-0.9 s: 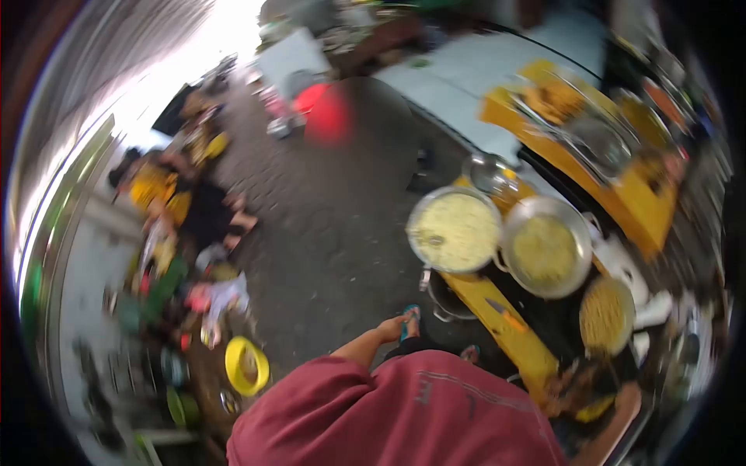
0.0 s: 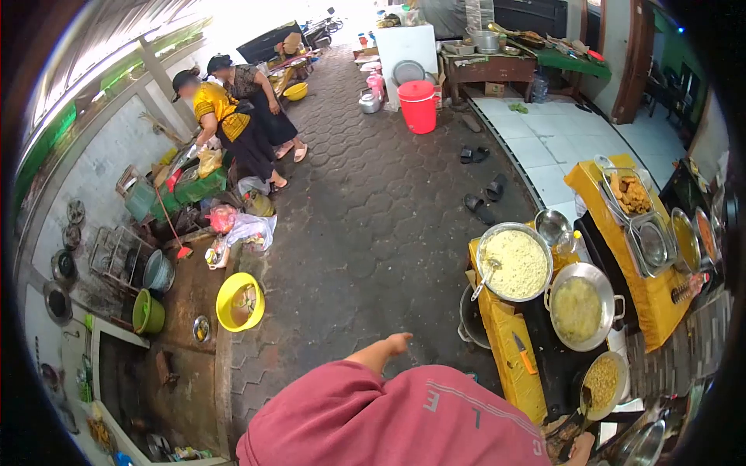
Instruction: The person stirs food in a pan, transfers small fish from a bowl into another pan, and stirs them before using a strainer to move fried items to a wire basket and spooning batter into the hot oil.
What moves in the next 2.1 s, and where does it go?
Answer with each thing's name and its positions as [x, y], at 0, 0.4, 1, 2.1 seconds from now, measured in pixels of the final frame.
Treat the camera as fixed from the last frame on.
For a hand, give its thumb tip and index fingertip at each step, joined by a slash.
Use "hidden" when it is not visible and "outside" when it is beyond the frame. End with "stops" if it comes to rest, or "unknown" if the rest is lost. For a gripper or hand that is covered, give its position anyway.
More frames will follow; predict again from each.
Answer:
metal spatula with dark handle: [583, 417] [609, 421] [585, 421] [600, 419]
left hand: [401, 348]/[410, 337] [358, 357]/[362, 348] [429, 354]/[437, 342] [459, 368]/[452, 365]
right hand: [583, 437]/[581, 438] [590, 446]/[585, 448] [573, 420]/[568, 419] [577, 434]/[579, 432]

